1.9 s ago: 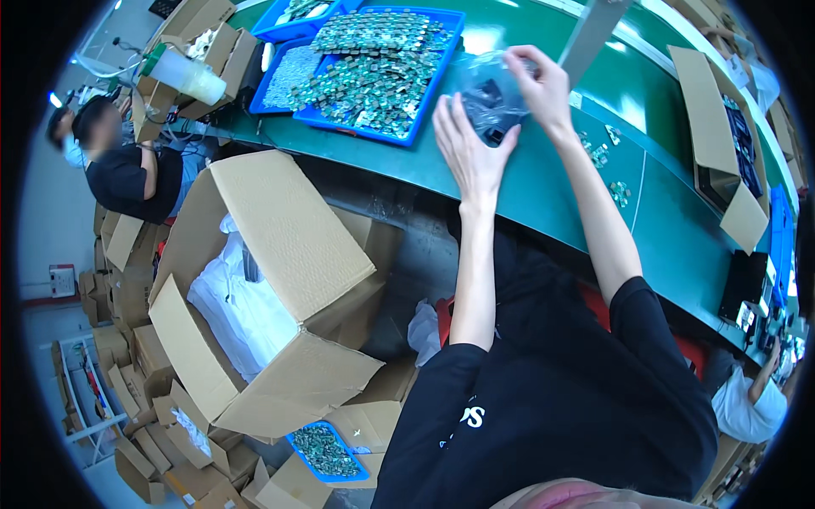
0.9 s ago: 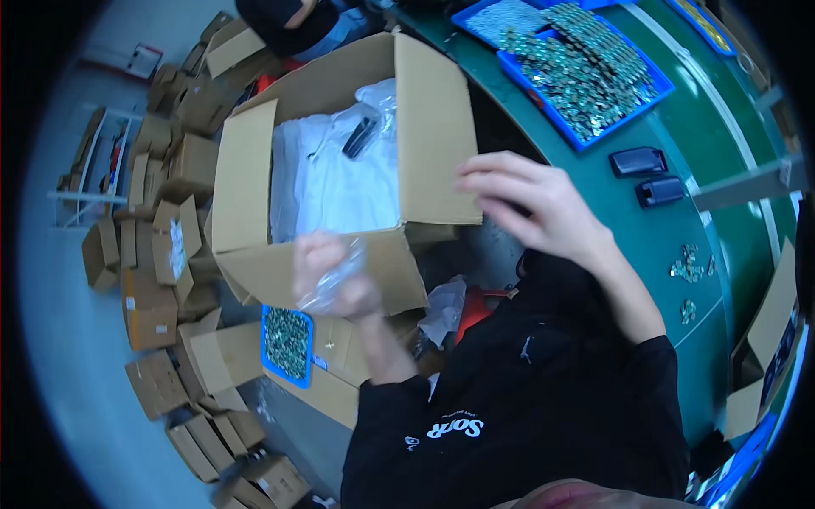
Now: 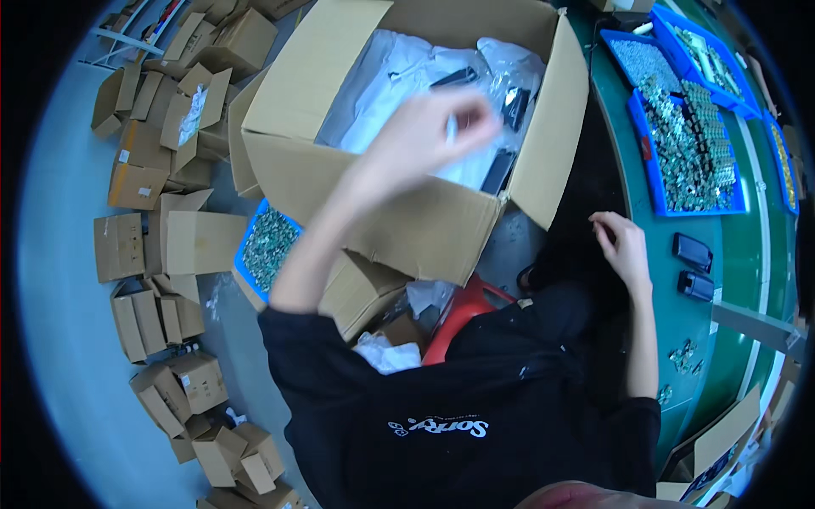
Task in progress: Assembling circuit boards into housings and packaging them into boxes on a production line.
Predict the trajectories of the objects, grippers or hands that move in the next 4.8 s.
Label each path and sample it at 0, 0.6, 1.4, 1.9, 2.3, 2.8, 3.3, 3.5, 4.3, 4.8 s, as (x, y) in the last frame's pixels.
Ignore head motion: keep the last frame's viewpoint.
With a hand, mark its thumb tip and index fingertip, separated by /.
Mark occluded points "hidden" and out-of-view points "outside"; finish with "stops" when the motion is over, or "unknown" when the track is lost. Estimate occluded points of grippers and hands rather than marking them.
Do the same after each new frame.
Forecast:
bunch of bagged black housings: (484, 92) (493, 70) (481, 20) (691, 173) (693, 241) (703, 245) (705, 267) (703, 263) hidden hidden
clear plastic bags: hidden hidden hidden hidden hidden hidden (729, 280) (731, 286) (701, 258) (347, 372)
left hand: (496, 131)/(480, 130) (488, 83)/(479, 67) (497, 34)/(495, 19) (709, 197)/(699, 167) (699, 233)/(700, 228) (701, 231)/(704, 253) (700, 295)/(719, 240) (694, 291)/(718, 236) (702, 307)/(710, 247) (377, 379)/(373, 364)
right hand: (600, 223)/(598, 217) (600, 223)/(597, 217) (632, 177)/(633, 150) (705, 212)/(733, 207) (705, 267)/(723, 259) (714, 280)/(726, 270) (718, 295)/(730, 277) (722, 295)/(731, 279) (727, 287)/(735, 273) (662, 299)/(661, 280)

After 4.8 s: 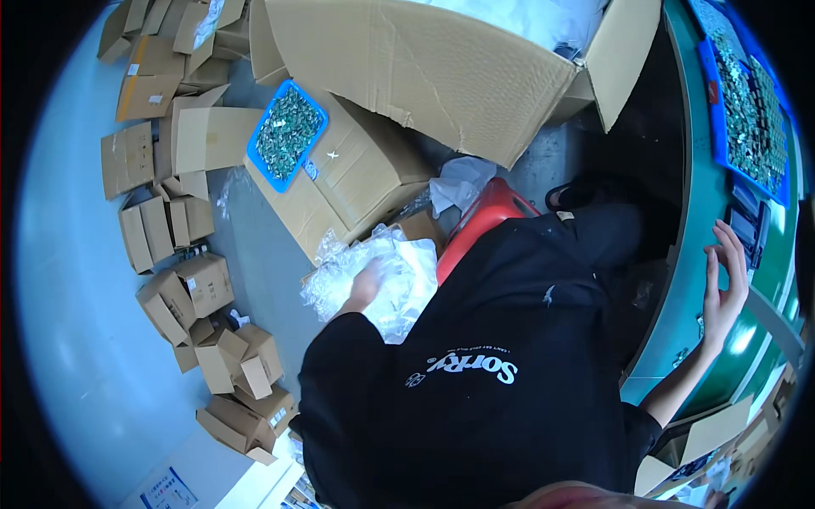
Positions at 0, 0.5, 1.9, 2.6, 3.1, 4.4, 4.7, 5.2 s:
clear plastic bags: (357, 267) (379, 246) hidden hidden hidden hidden hidden hidden
bagged black housing: (567, 51) (567, 51) (701, 56) (767, 247) (770, 259) (753, 204) stops
white packing sheet: (535, 18) (535, 18) (535, 18) (535, 18) (535, 18) (535, 18) (535, 18) (491, 5)
left hand: (387, 277)/(385, 261) (455, 202)/(434, 212) unknown
right hand: (710, 248)/(712, 227) (581, 64)/(572, 32) (667, 123)/(698, 93) (754, 251)/(753, 251) (772, 273)/(780, 269) (636, 196)/(633, 179) (635, 196)/(633, 187) (686, 200)/(689, 190)

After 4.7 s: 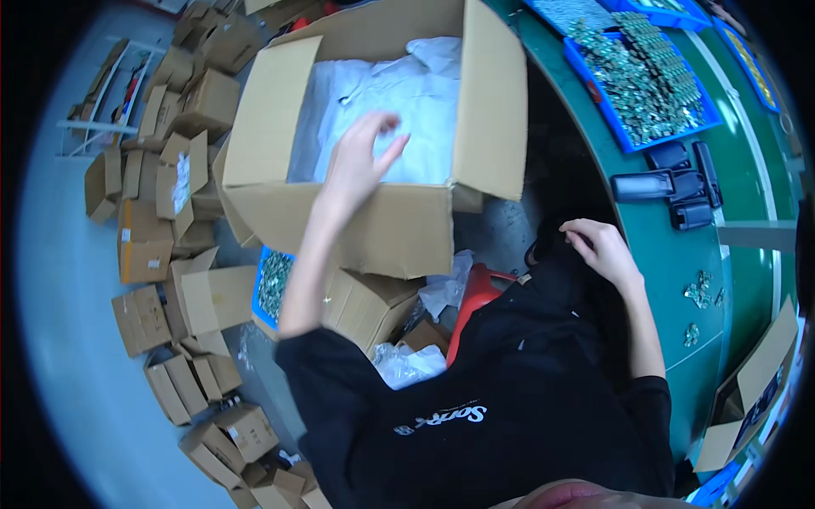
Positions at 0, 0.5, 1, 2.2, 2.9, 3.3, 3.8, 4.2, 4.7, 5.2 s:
white packing sheet: (388, 117) (408, 117) (212, 213) hidden hidden hidden hidden hidden hidden hidden
bunch of bagged black housings: hidden hidden (406, 97) (402, 90) (408, 71) (410, 33) (676, 155) (689, 177) (699, 185) (707, 193)
left hand: (405, 145)/(395, 125) (425, 131)/(422, 110) (233, 282)/(225, 271) (424, 82)/(394, 80) (412, 48)/(412, 51) (357, 5)/outside (643, 114)/(668, 114) (668, 146)/(692, 144) (673, 154)/(704, 161) (690, 176)/(713, 183)
right hand: (574, 236)/(570, 228) (620, 209)/(619, 199) (627, 186)/(626, 174) (629, 186)/(625, 175) (626, 186)/(623, 178) (584, 166)/(610, 124) (669, 172)/(723, 177) (708, 202)/(729, 203) (731, 204)/(732, 211) (740, 196)/(736, 202)

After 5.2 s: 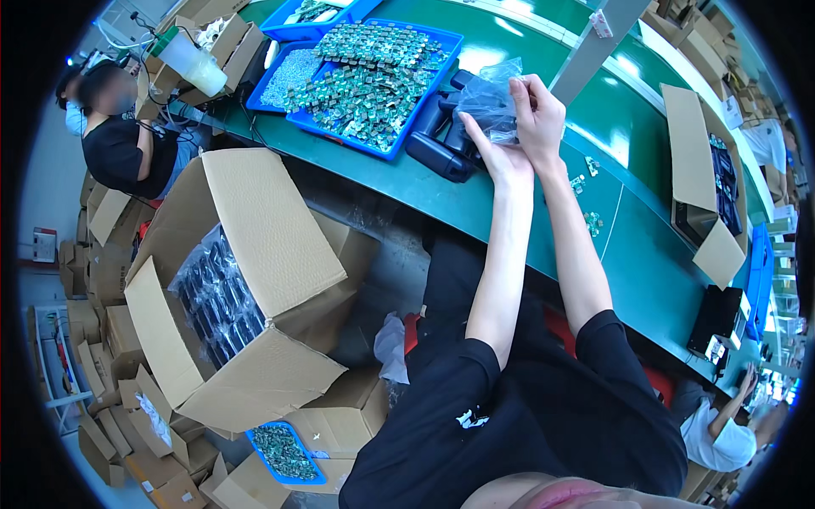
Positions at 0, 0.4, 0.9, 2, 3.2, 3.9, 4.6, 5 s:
bunch of bagged black housings: (490, 108) (502, 112) (507, 116) (500, 131) stops
clear plastic bags: (494, 92) (499, 88) (524, 78) (395, 286) (362, 468) hidden hidden hidden
bunch of bagged black housings: hidden hidden hidden hidden (233, 306) (272, 264) (200, 262) (276, 264)
left hand: (455, 117)/(489, 94) (485, 116)/(526, 100) (485, 117)/(527, 100) (412, 291)/(432, 264) (374, 408)/(376, 407) (270, 243)/(250, 252) (155, 259)/(163, 249) (210, 265)/(221, 254)
right hand: (509, 81)/(513, 88) (522, 72)/(525, 81) (556, 43)/(556, 55) (450, 321)/(445, 309) (424, 325)/(408, 312) (465, 310)/(454, 295) (366, 295)/(344, 259) (299, 253)/(289, 196)

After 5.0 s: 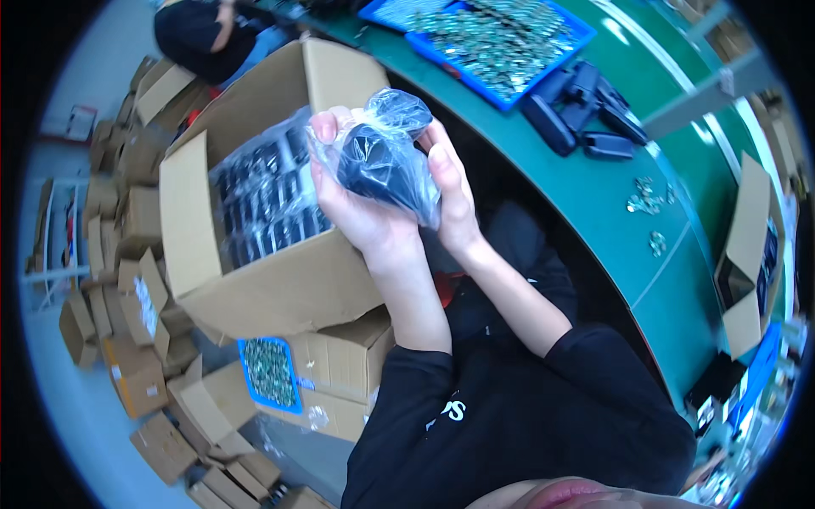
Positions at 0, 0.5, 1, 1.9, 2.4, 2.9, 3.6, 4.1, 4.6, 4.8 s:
bunch of bagged black housings: (382, 159) (591, 100) (604, 113) (626, 122) (624, 134) (606, 136) stops
clear plastic bags: hidden hidden hidden (637, 115) (655, 119) (660, 148) (414, 417) (430, 406) (430, 406) hidden
left hand: (318, 128)/(341, 119) (539, 57)/(563, 62) (585, 100)/(611, 103) (585, 105)/(614, 103) (610, 122)/(629, 120) (630, 173)/(645, 163) (431, 418)/(413, 426) (392, 388)/(381, 401) (274, 196)/(269, 192) (293, 186)/(272, 186)
right hand: (433, 151)/(417, 100) (619, 123)/(608, 100) (624, 128)/(632, 117) (672, 112)/(675, 107) (699, 110)/(701, 103) (697, 171)/(703, 162) (504, 264)/(487, 250) (484, 261)/(468, 250) (507, 252)/(499, 240) (534, 243)/(528, 228)

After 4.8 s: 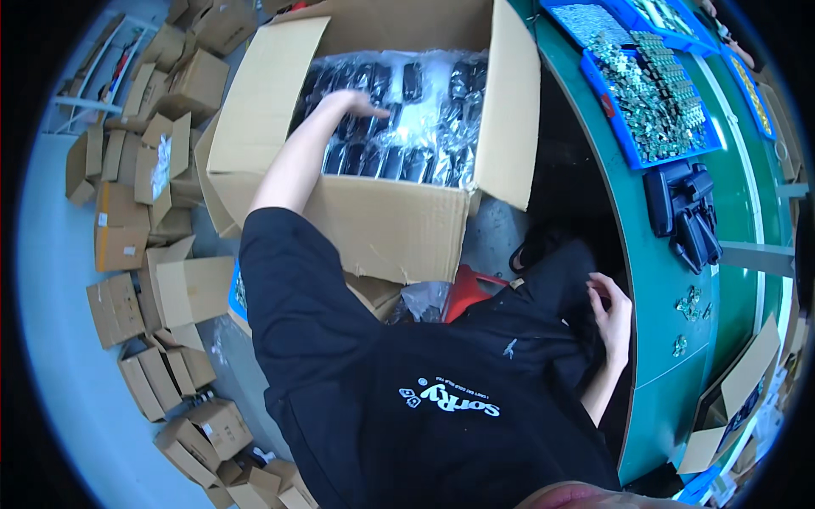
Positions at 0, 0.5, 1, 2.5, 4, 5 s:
bunch of bagged black housings: (369, 121) (365, 114) (365, 43) (702, 211) (704, 207) (688, 191)
clear plastic bags: hidden hidden hidden hidden (724, 214) (744, 281)
left hand: (379, 117)/(352, 106) (399, 123)/(376, 101) (370, 14)/(375, 13) (694, 181)/(710, 192) (694, 178)/(710, 201) (699, 208)/(713, 264)
right hand: (590, 289)/(591, 274) (582, 291)/(583, 276) (576, 268)/(580, 244) (717, 238)/(720, 243) (760, 209)/(752, 222) (770, 317)/(762, 327)

